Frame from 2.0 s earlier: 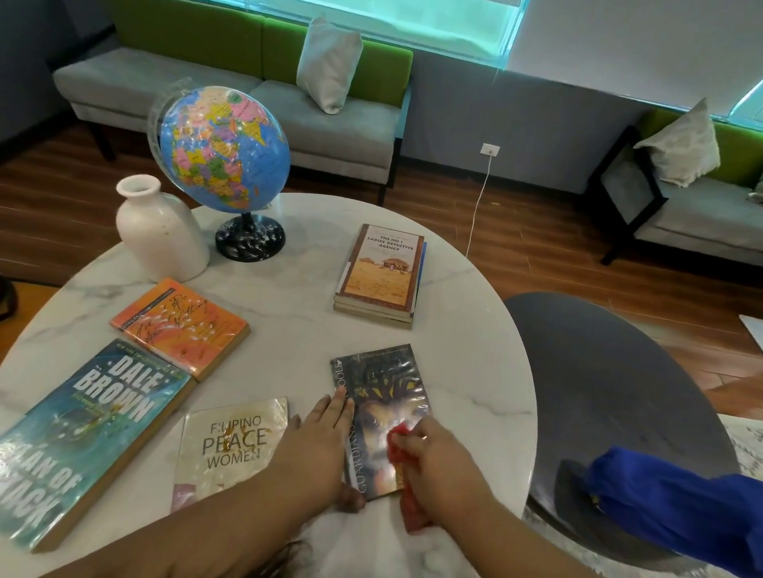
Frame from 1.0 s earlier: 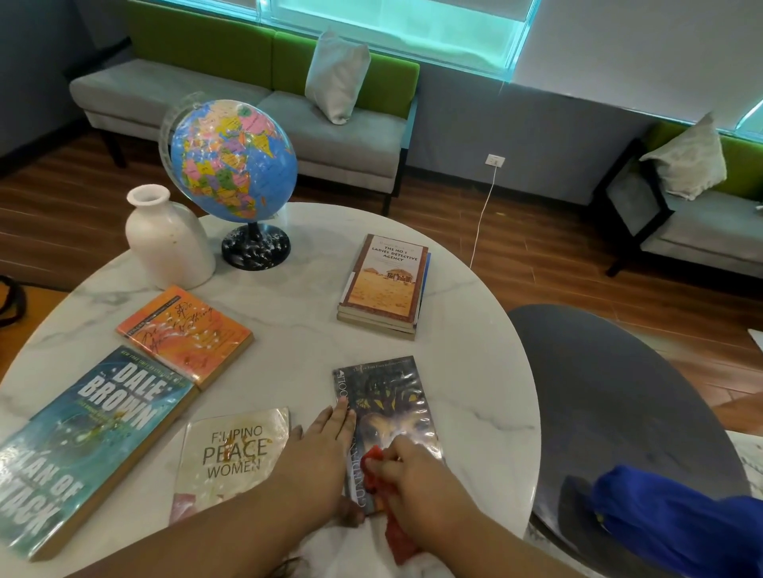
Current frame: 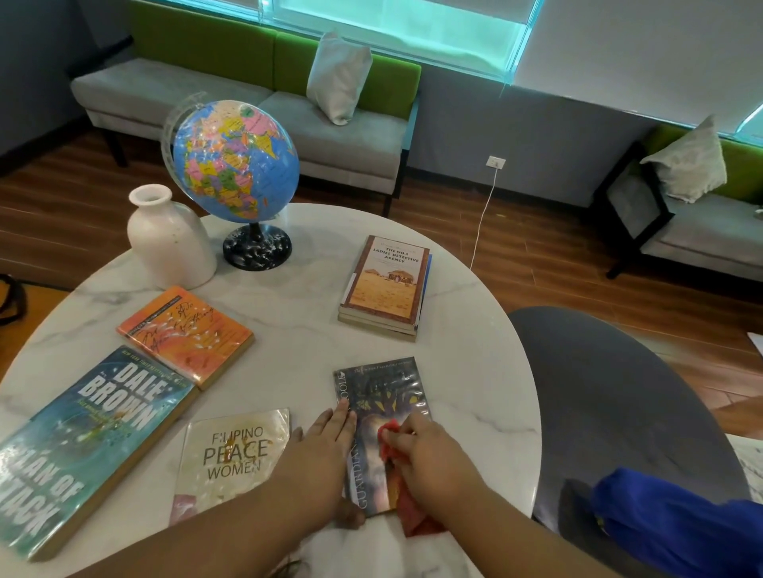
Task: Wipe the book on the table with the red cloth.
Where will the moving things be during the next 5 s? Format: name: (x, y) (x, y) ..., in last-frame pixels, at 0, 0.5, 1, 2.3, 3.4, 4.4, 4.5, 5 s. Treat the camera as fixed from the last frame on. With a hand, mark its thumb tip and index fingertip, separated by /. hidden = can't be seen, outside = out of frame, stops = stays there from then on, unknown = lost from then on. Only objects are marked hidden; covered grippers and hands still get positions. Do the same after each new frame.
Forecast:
red cloth: (407, 498) (409, 458) (393, 458) (387, 430) (383, 494) (444, 509) (415, 470) (416, 410)
dark paperback with owl cover: (385, 431) (385, 433) (380, 433) (378, 435) (389, 432) (405, 421) (413, 394) (389, 388)
left hand: (368, 511)/(355, 402) (363, 484)/(344, 386) (361, 486)/(343, 385) (359, 483)/(341, 392) (363, 479)/(341, 391) (394, 474)/(381, 422) (388, 449)/(388, 412) (370, 386)/(375, 364)
right hand: (390, 443)/(378, 423) (411, 415)/(403, 386) (383, 420)/(373, 380) (387, 379)/(376, 364) (381, 502)/(363, 481) (432, 453)/(414, 434) (410, 439)/(386, 417) (414, 379)/(392, 349)

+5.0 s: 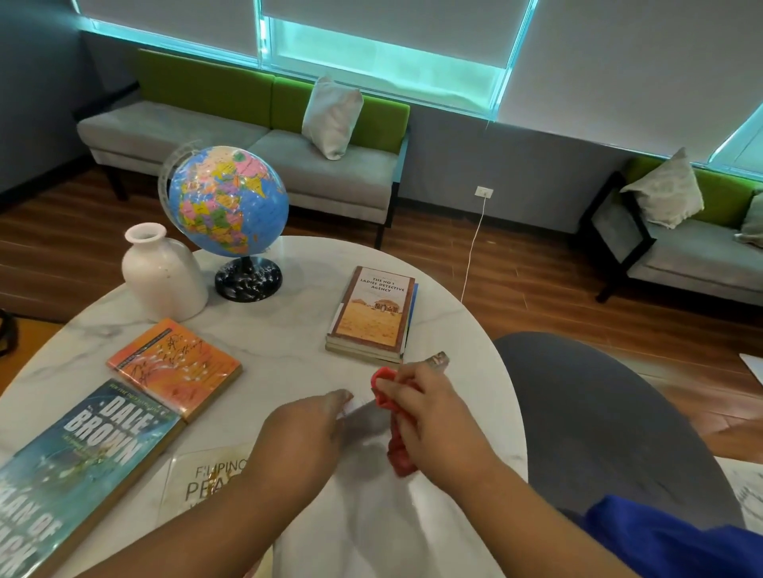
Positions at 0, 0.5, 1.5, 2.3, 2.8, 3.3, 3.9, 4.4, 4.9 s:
red cloth: (396, 439) (511, 453) (369, 431) (410, 483) (481, 499) (409, 458) (407, 387) (414, 399) (365, 472)
dark paperback with owl cover: (370, 417) (368, 460) (356, 462) (364, 460) (374, 403) (386, 322) (376, 293) (375, 304) (372, 308)
left hand: (350, 416)/(356, 393) outside/(332, 542) (312, 545)/(330, 529) (315, 548)/(340, 517) (313, 422)/(330, 390) (331, 343)/(347, 331) (328, 314)/(342, 292) (326, 326)/(332, 307) (227, 410)/(243, 394)
right hand: (394, 407)/(373, 378) (532, 398)/(521, 379) (368, 438)/(355, 419) (421, 509)/(400, 484) (449, 433)/(450, 462) (400, 397)/(389, 391) (396, 329)/(400, 321) (397, 338)/(402, 335) (343, 449)/(340, 426)

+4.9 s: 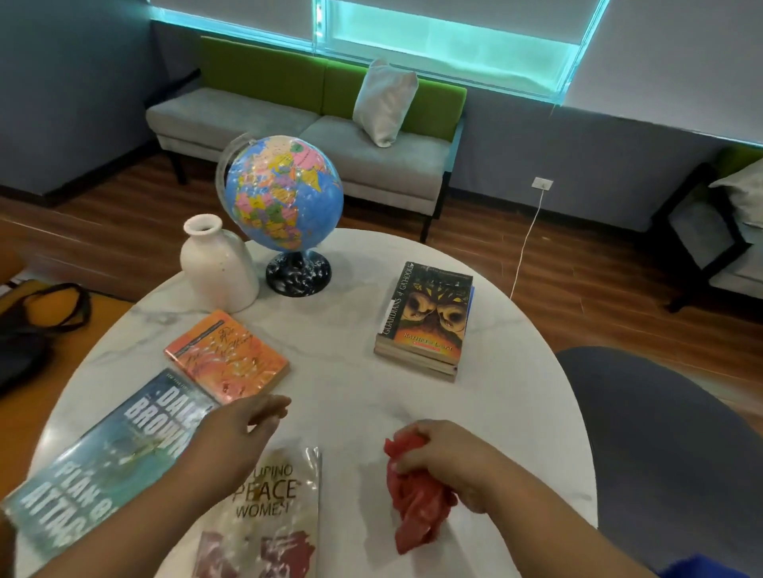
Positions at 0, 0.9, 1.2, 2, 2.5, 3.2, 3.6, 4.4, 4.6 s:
red cloth: (416, 501) (429, 554) (456, 540) (422, 528) (406, 555) (418, 514) (412, 517) (439, 549) (443, 553)
cream Filipino Peace Women book: (262, 530) (347, 523) (378, 509) stops
left hand: (275, 417)/(292, 401) (291, 517)/(310, 509) (352, 562)/(337, 458) (349, 566)/(342, 452) stops
right hand: (394, 472)/(390, 445) (418, 510)/(391, 491) (447, 493)/(450, 468) (430, 560)/(401, 510) (414, 568)/(381, 537) (413, 529)/(403, 504) (424, 570)/(399, 499) (414, 500)/(418, 494) (422, 500)/(411, 474)

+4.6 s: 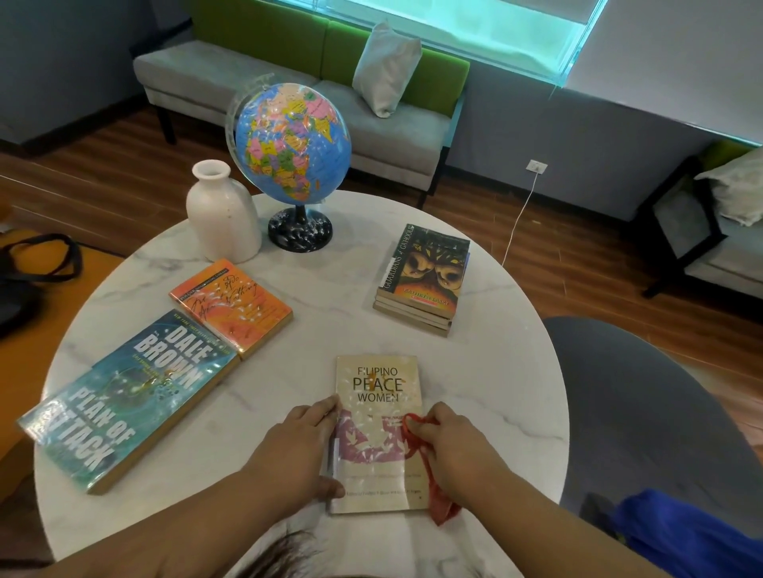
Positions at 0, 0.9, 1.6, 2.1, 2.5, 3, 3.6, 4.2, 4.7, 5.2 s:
red cloth: (433, 479) (441, 477) (439, 458) (440, 455) (441, 468) (438, 443) (444, 442) (449, 457) (443, 474) (451, 484)
right hand: (416, 434)/(406, 413) (399, 412)/(402, 409) (419, 387)/(413, 379) (422, 402)/(411, 366) (409, 398)/(414, 391) (417, 385)/(407, 359) (406, 382)/(407, 381) (411, 394)/(406, 378) (403, 401)/(402, 392) (411, 410)/(407, 401)

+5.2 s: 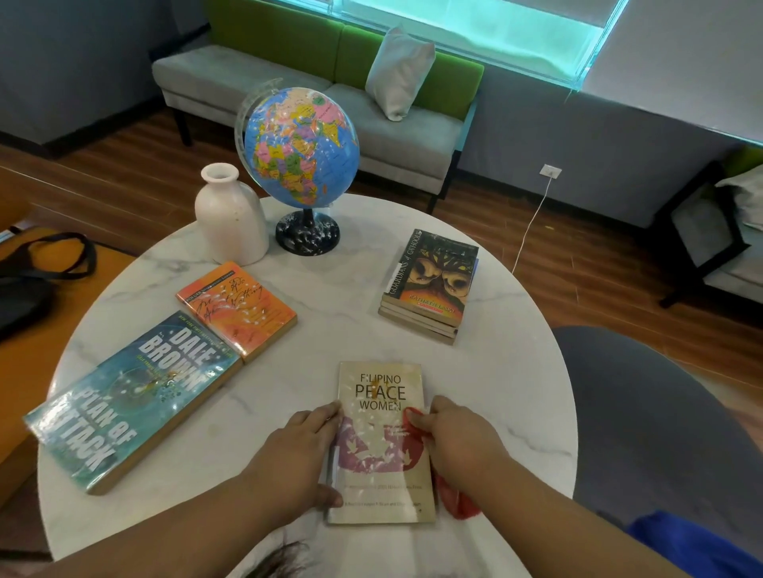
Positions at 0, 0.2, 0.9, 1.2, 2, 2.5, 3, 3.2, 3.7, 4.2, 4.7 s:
red cloth: (453, 497) (454, 509) (453, 523) (451, 539) (449, 524) (450, 545) (455, 507) (427, 531) (387, 475) (431, 536) (373, 478)
right hand: (413, 419)/(410, 409) (406, 434)/(411, 429) (410, 459)/(400, 439) (412, 487)/(391, 448) (417, 460)/(404, 425) (402, 486)/(391, 455) (410, 433)/(414, 425) (394, 466)/(381, 454) (394, 495)/(373, 455) (386, 459)/(373, 441) (370, 475)/(357, 457)

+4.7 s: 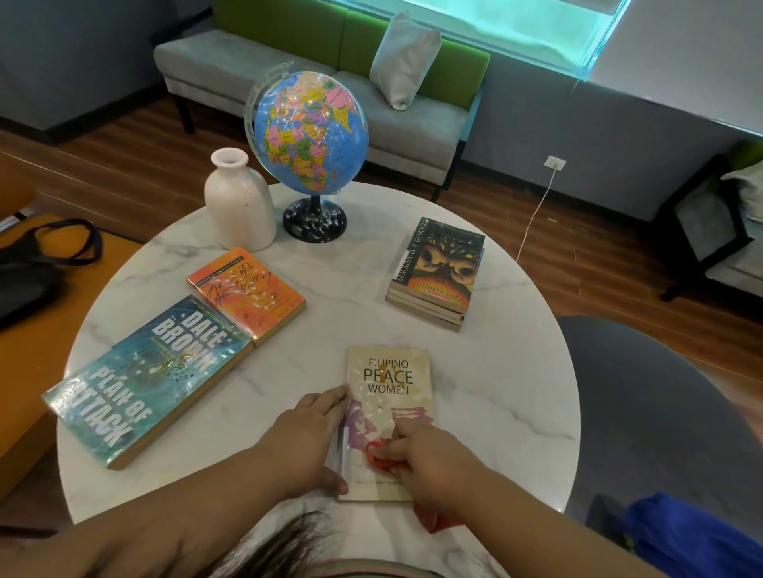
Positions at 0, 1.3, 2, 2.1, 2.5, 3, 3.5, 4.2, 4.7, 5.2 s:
red cloth: (381, 458) (385, 455) (423, 459) (405, 472) (435, 502) (433, 500) (436, 478) (440, 467) (442, 450) (426, 437)
right hand: (379, 454)/(365, 438) (389, 477)/(357, 446) (420, 464)/(404, 444) (399, 477)/(381, 454) (407, 441)/(395, 424) (383, 450)/(384, 437) (403, 408)/(402, 403) (402, 398)/(395, 382) (398, 384)/(407, 381) (399, 367)/(401, 364)

